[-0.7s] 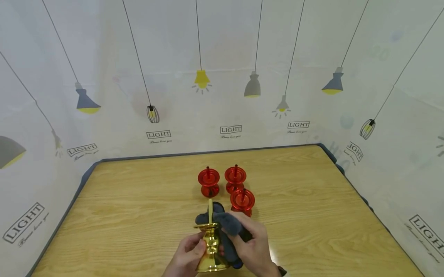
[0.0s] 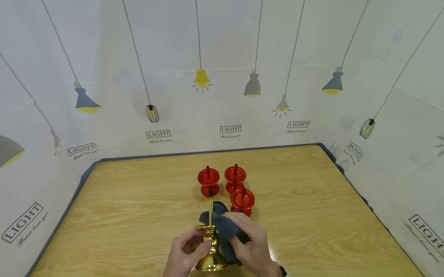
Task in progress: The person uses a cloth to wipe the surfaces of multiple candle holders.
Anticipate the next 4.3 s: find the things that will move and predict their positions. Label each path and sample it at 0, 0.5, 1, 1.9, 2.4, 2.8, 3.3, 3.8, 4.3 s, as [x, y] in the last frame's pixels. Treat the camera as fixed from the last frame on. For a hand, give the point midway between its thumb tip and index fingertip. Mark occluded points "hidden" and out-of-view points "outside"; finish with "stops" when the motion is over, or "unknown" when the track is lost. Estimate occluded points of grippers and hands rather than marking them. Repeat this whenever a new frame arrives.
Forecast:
gold candle holder: [211, 242] [213, 238] [212, 237] [209, 241] [194, 224] [203, 226] [205, 227] [209, 222] [205, 226]
dark gray-blue cloth: [225, 231] [228, 228] [225, 228] [222, 231] [228, 231] [222, 240] stops
left hand: [213, 229] [215, 227] [214, 227] [214, 230] [200, 219] [207, 220] stops
right hand: [223, 218] [225, 215] [223, 217] [219, 221] [230, 209] [219, 220] [220, 216] stops

